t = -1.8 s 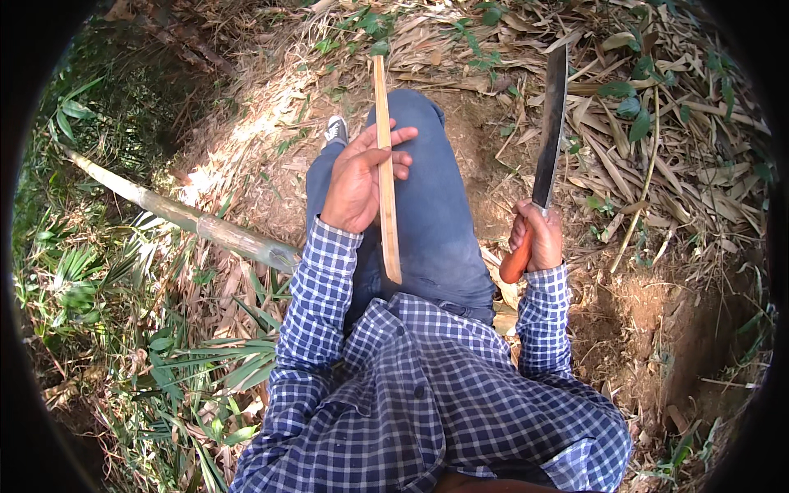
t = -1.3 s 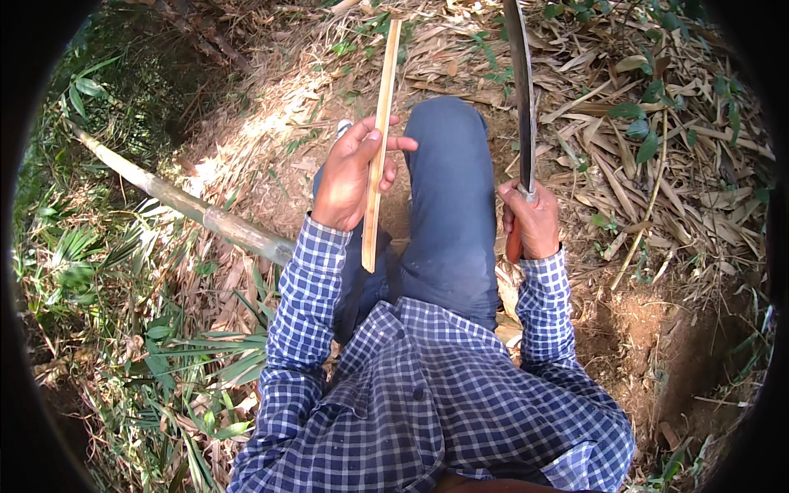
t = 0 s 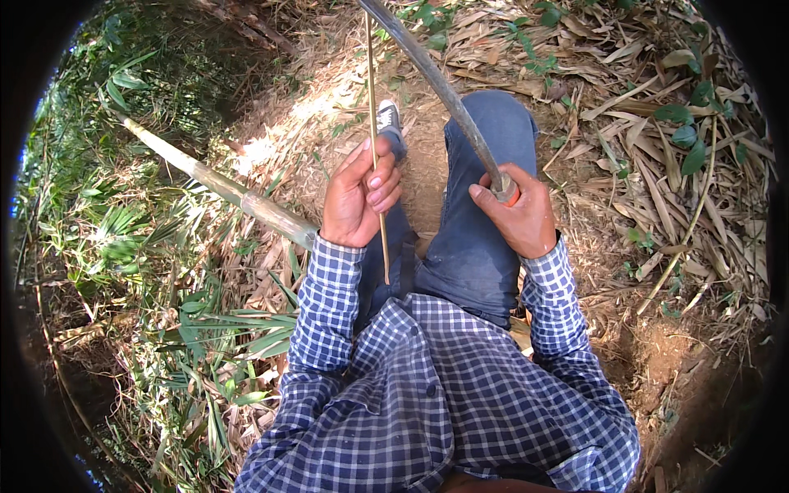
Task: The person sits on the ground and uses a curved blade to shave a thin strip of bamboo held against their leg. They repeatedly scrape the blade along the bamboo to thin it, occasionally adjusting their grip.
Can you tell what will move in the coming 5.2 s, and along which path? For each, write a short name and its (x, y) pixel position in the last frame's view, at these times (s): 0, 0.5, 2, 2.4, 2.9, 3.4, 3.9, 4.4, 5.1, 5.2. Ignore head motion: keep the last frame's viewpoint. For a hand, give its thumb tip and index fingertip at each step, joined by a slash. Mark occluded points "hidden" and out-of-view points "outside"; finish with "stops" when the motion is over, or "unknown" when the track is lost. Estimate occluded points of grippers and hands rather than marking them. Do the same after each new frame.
thin flat bamboo strip: (375, 142) (358, 138) (333, 177) (333, 180) (338, 185) (339, 188) (340, 194) (340, 204) stops
curved machete with orange handle: (444, 92) (430, 90) (472, 77) (373, 111) (337, 206) (343, 205) (343, 158) (353, 175) (349, 201) (345, 171)
left hand: (368, 145)/(379, 150) (353, 152)/(357, 163) (332, 185)/(351, 175) (327, 191)/(355, 192) (338, 216)/(351, 220) (339, 213)/(354, 222) (338, 215)/(354, 226) (339, 234)/(355, 246) unknown
right hand: (474, 190)/(487, 184) (469, 198)/(479, 189) (485, 178)/(495, 180) (411, 192)/(420, 176) (398, 208)/(401, 184) (397, 197)/(402, 177) (403, 172)/(411, 160) (410, 166)/(414, 150) (404, 190)/(407, 173) (402, 183)/(407, 167)

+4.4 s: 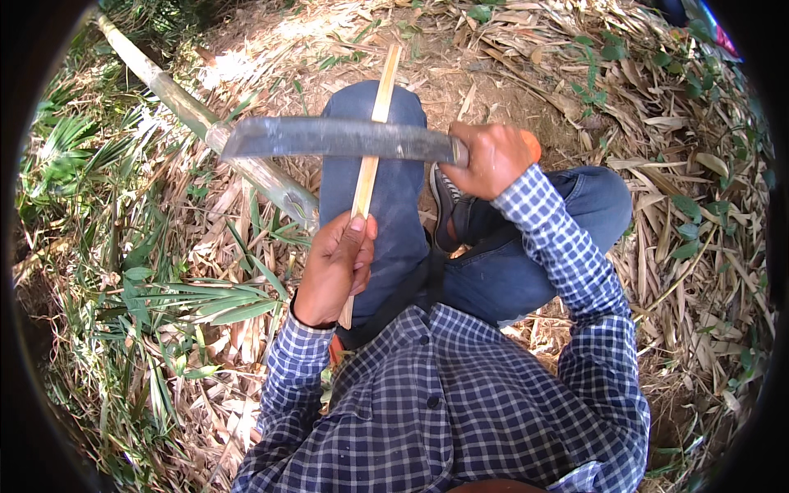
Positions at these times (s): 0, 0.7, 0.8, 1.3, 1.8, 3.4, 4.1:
thin flat bamboo strip: (366, 181) (369, 182) (369, 182) (370, 189) (366, 189) (370, 200) (367, 201)
curved machete with orange handle: (376, 139) (365, 170) (370, 133) (372, 158) (366, 143) (371, 102) (365, 123)
right hand: (450, 153)/(457, 136) (436, 179)/(445, 161) (437, 171)/(446, 154) (445, 166)/(454, 153) (437, 170)/(444, 153) (431, 135)/(439, 119) (432, 134)/(441, 119)

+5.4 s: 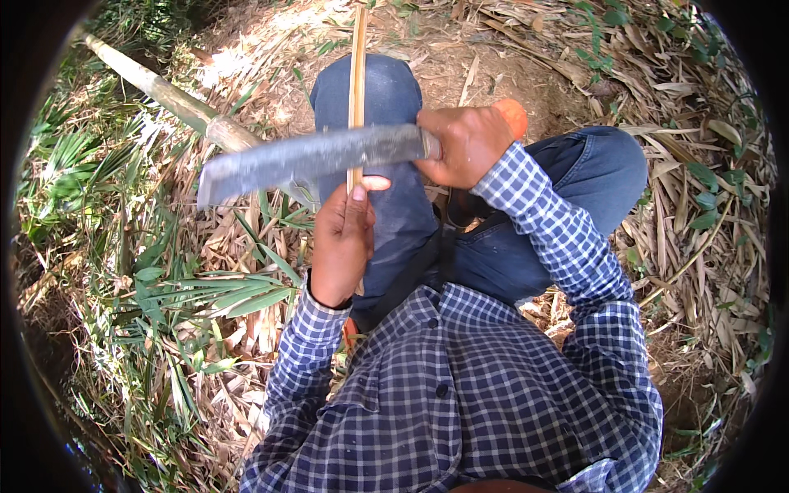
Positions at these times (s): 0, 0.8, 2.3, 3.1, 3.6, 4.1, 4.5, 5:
thin flat bamboo strip: (356, 136) (363, 163) (367, 171) (366, 178) (366, 186) (364, 189) (369, 191) (361, 189)
curved machete with orange handle: (357, 147) (354, 123) (356, 169) (359, 106) (364, 79) (357, 102) (357, 178) (357, 130)
left hand: (359, 185)/(385, 185) (364, 210)/(388, 219) (369, 220)/(393, 226) (369, 228)/(394, 233) (370, 233)/(396, 237) (368, 240)/(394, 242) (369, 238)/(397, 247) (362, 234)/(389, 242)
right hand: (423, 151)/(433, 134) (420, 142)/(431, 126) (425, 166)/(432, 146) (424, 137)/(432, 119) (423, 109)/(430, 90) (423, 106)/(428, 86) (428, 171)/(433, 150) (423, 151)/(432, 132)

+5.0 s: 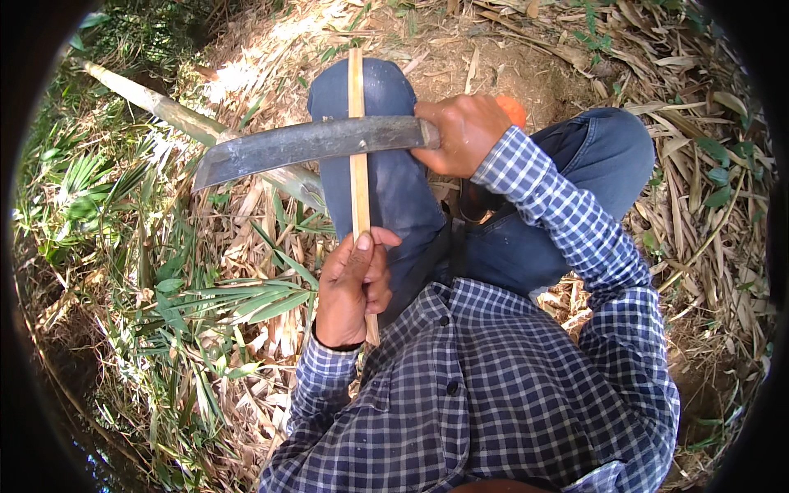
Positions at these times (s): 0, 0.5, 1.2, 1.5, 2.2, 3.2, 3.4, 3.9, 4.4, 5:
thin flat bamboo strip: (360, 194) (359, 200) (368, 204) (368, 206) (368, 210) (309, 102) (332, 43) (326, 87) (368, 120) (351, 122)
curved machete with orange handle: (354, 136) (354, 164) (353, 105) (355, 97) (362, 34) (428, 47) (451, 62) (417, 70) (361, 159) (350, 174)
left hand: (364, 237)/(392, 243) (365, 245)/(393, 251) (373, 253)/(400, 260) unknown
right hand: (420, 149)/(428, 130) (417, 154)/(423, 134) (421, 134)/(428, 118) (424, 128)/(425, 107) (434, 85)/(440, 67) (466, 138)/(469, 141) (451, 137)/(451, 147) (424, 169)/(428, 173) (433, 170)/(441, 147) (421, 168)/(424, 146)

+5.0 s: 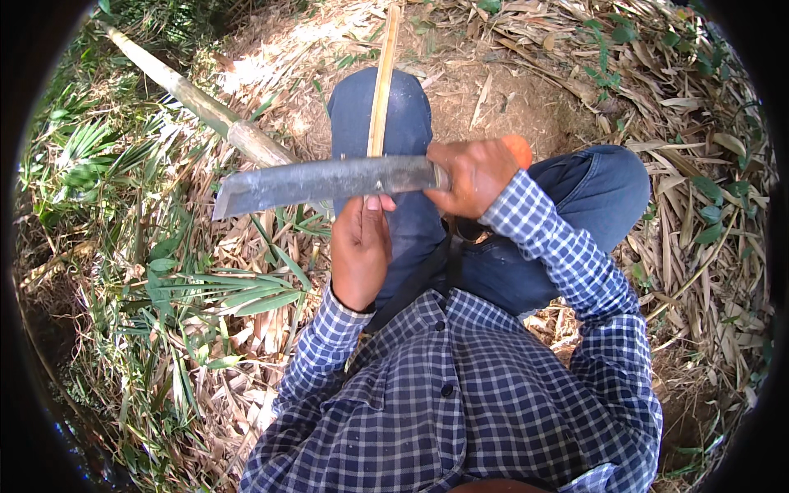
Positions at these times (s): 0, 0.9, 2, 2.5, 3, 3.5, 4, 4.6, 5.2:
thin flat bamboo strip: (377, 126) (372, 138) (380, 160) (365, 162) (384, 134) (376, 136) (379, 152) (379, 163) (367, 178)
curved machete with orange handle: (366, 176) (365, 162) (379, 97) (371, 146) (363, 154) (358, 179) (369, 145) (381, 109) (388, 82)
left hand: (372, 194)/(390, 206) (369, 217)/(387, 232) (371, 246)/(385, 261) (362, 243)/(378, 258) (375, 208)/(391, 224) (370, 212)/(388, 227) (372, 223)/(391, 238) (366, 244)/(385, 261) (348, 276)/(366, 297)
right hand: (434, 179)/(439, 159) (431, 164)/(435, 146) (436, 137)/(441, 118) (432, 165)/(436, 143) (428, 182)/(436, 161) (423, 183)/(433, 163) (438, 172)/(439, 152) (440, 151)/(446, 135) (443, 131)/(446, 116)

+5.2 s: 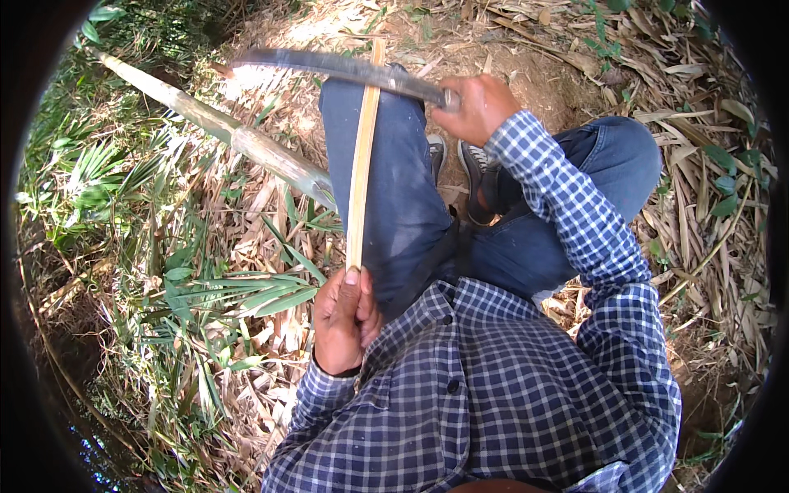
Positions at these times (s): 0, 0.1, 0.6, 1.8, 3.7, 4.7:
thin flat bamboo strip: (360, 175) (357, 179) (366, 153) (366, 146) (359, 171) (374, 158)
curved machete with orange handle: (374, 75) (367, 118) (368, 76) (373, 111) (365, 128) (374, 109)
left hand: (350, 274)/(369, 294) (349, 277)/(368, 297) (360, 237)/(382, 248) (362, 227)/(380, 242) (351, 267)/(368, 286) (366, 240)/(384, 245)
right hand: (436, 118)/(438, 102) (434, 126)/(433, 110) (438, 134)/(440, 115) (435, 138)/(439, 125) (431, 133)/(431, 116) (436, 153)/(441, 135)

